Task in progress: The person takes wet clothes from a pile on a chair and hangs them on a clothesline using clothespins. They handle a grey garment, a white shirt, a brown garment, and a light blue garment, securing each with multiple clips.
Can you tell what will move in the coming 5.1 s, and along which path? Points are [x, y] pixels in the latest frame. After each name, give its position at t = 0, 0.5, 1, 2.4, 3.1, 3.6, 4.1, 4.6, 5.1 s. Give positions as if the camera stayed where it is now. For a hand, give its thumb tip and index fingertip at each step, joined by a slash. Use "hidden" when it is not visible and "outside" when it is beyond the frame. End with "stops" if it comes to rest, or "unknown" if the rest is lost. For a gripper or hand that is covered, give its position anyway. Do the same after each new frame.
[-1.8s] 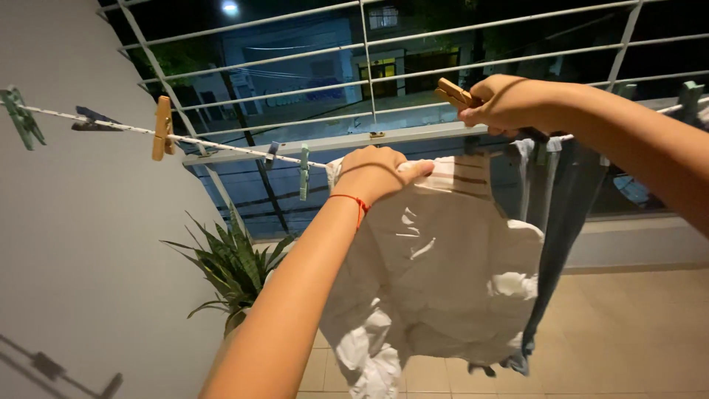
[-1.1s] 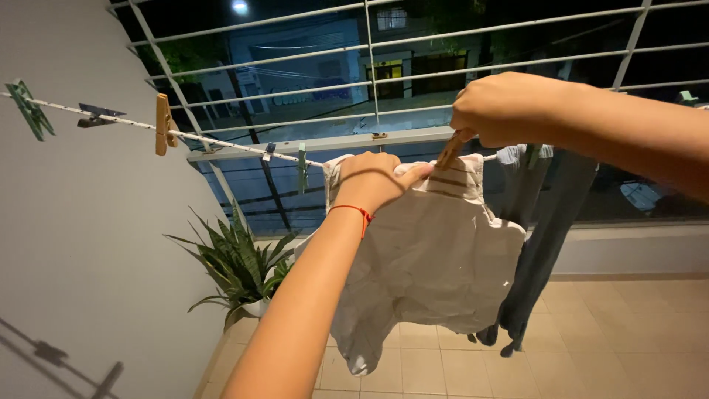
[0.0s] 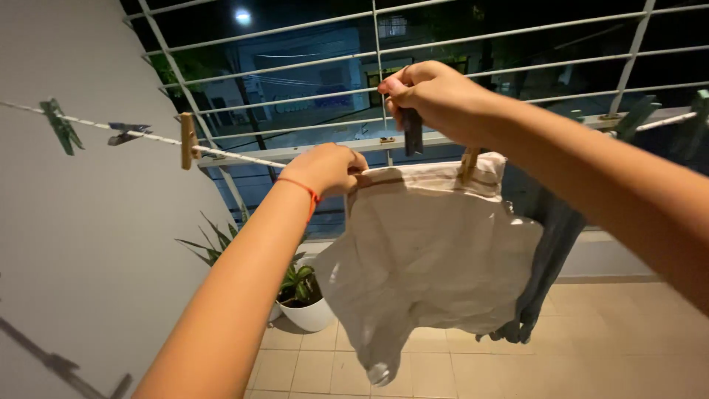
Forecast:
white shirt: [427, 257] [422, 267] [426, 263] [406, 279] stops
dark grey clothespin: [412, 131] [391, 149] [381, 160] [377, 129] [358, 135] stops
light green clothespin: [327, 162] [327, 162] [327, 162] [327, 162] [316, 149] [310, 140] [302, 85] [253, 84] [204, 83]
dark blue-grey clothespin: [293, 158] [293, 158] [293, 158] [293, 158] [293, 158] [293, 158] [293, 158] [305, 165] [230, 138]
left hand: [354, 178]/[358, 184] [360, 182]/[364, 171] [366, 181]/[364, 166] [259, 184]/[271, 134] [280, 185]/[281, 153] [267, 177]/[274, 166] [256, 174]/[269, 190] [265, 178]/[271, 180] [265, 196]/[273, 180]
right hand: [385, 82]/[382, 96] [383, 115]/[381, 114] [370, 127]/[370, 132] [362, 148]/[388, 112] [317, 193]/[304, 158] [290, 155]/[308, 154] [288, 97]/[302, 118] [300, 153]/[310, 159] [209, 101]/[215, 105]

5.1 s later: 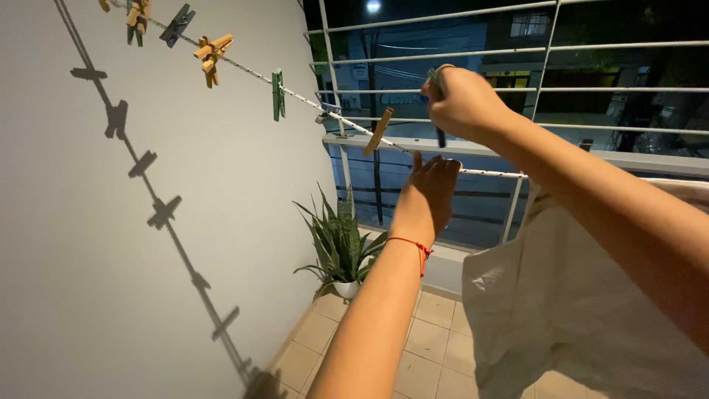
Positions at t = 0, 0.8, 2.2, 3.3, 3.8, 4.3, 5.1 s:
light green clothespin: [434, 78] [467, 49] hidden hidden hidden hidden hidden
dark blue-grey clothespin: [439, 131] [530, 61] hidden hidden hidden hidden hidden
wooden clothespin: [378, 132] [453, 79] hidden hidden hidden hidden hidden
left hand: [441, 189]/[454, 176] [444, 197]/[476, 158] outside unknown
right hand: [428, 94]/[427, 98] [436, 58]/[456, 70] unknown

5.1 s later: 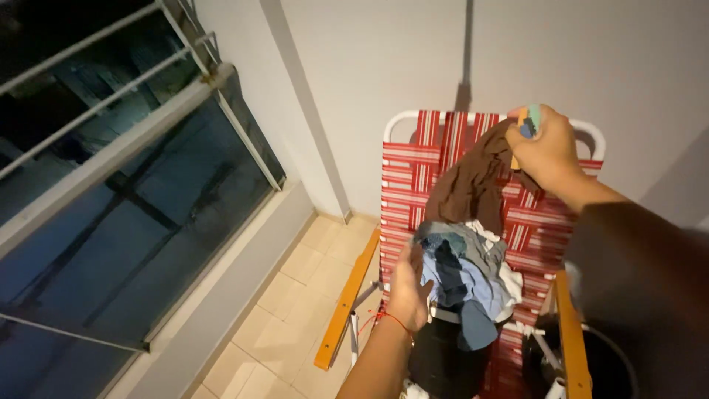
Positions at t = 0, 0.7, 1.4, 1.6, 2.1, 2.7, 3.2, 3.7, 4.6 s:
brown pants: [474, 183] [466, 229] outside outside outside outside outside hidden outside
light green clothespin: [534, 116] [603, 54] hidden [697, 300] outside outside outside outside hidden
dark blue-grey clothespin: [527, 130] [586, 80] outside [680, 331] outside outside outside outside hidden
wooden clothespin: [518, 135] [557, 104] outside [637, 344] outside outside outside outside outside
left hand: [405, 241]/[418, 242] [424, 265]/[395, 238] outside outside outside outside outside unknown
right hand: [516, 127]/[513, 115] [543, 85]/[528, 61] [682, 241]/[651, 187] [591, 373]/[590, 336] outside outside outside outside outside

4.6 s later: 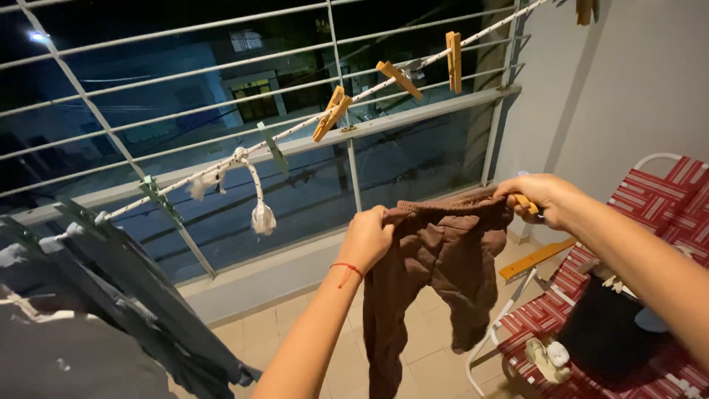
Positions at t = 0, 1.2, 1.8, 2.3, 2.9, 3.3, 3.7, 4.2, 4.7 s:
brown pants: [438, 260] [289, 256] [236, 313] outside hidden hidden hidden hidden hidden
light green clothespin: hidden [343, 207] [223, 270] [78, 346] outside outside outside outside outside
dark blue-grey clothespin: hidden [337, 213] [357, 254] [99, 359] outside outside outside outside outside
wooden clothespin: [525, 203] [311, 264] [329, 254] [165, 293] outside outside outside hidden outside
left hand: [389, 226]/[393, 223] [290, 350]/[356, 391] [121, 295]/[150, 319] outside outside outside outside outside outside
right hand: [498, 199]/[505, 196] [301, 213]/[321, 204] [303, 228]/[325, 242] [63, 393]/[55, 355] outside outside outside outside outside

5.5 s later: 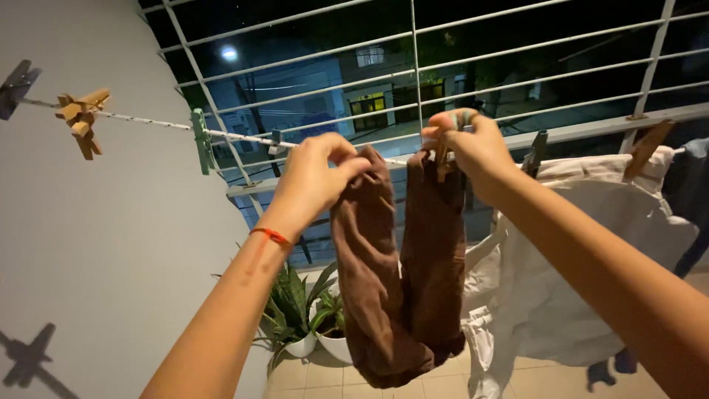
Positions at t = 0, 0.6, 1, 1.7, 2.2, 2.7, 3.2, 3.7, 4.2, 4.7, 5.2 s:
brown pants: [399, 283] [385, 261] [390, 275] [388, 279] [401, 289] [393, 271] [363, 269] [348, 284] [356, 281] [379, 276] [368, 270]
light green clothespin: [461, 121] [451, 150] [400, 131] [375, 130] [393, 155] [436, 153] [435, 269] [393, 311] [342, 361] [345, 358] [358, 347]
dark blue-grey clothespin: [457, 155] [450, 180] [398, 185] [360, 173] [378, 193] [321, 197] stops
wooden clothespin: [442, 157] [387, 203] stops
left hand: [372, 169]/[363, 164] [358, 169]/[353, 160] [366, 168]/[354, 166] [372, 206]/[350, 195] [362, 219]/[350, 200] [365, 199]/[357, 150] [344, 291]/[325, 280] [323, 331]/[313, 318] [307, 340]/[309, 335] [313, 345]/[311, 357] [321, 369]/[319, 356]
right hand: [432, 122]/[428, 125] [420, 139]/[434, 143] [369, 127]/[379, 149] [353, 127]/[356, 124] [373, 161]/[379, 154] [406, 156]/[407, 142] [410, 285]/[415, 259] [391, 318]/[396, 304] [314, 363]/[332, 361] [345, 368]/[347, 349] [339, 351]/[339, 352]

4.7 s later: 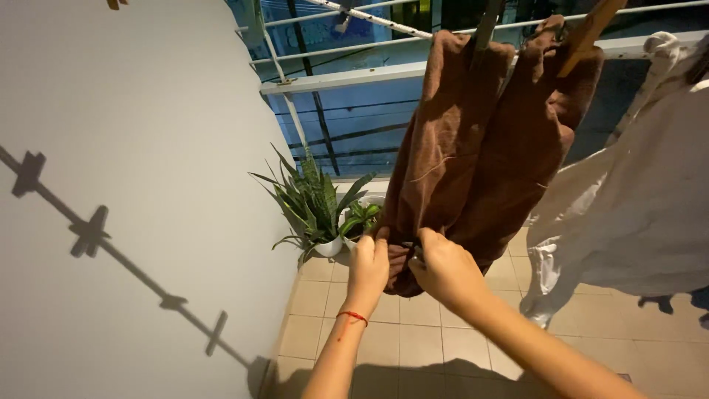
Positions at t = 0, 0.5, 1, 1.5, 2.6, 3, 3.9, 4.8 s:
brown pants: [471, 172] [465, 161] [463, 161] [456, 161] [469, 165] [459, 164] [451, 186] [448, 199]
light green clothespin: [418, 252] [435, 242] [433, 257] [433, 252] [441, 249] [434, 247] [518, 264] [534, 265]
left hand: [386, 236]/[382, 248] [399, 256]/[395, 245] [397, 256]/[397, 252] [395, 250]/[387, 254] [396, 252]/[402, 253] [363, 257]/[367, 254] [387, 248]/[375, 239] [346, 248]/[347, 254]
right hand: [418, 261]/[421, 244] [416, 243]/[414, 245] [425, 258]/[427, 236] [418, 255]/[421, 250] [419, 245]/[417, 236] [414, 251]/[416, 247] [497, 256]/[503, 241] [517, 257]/[520, 266]

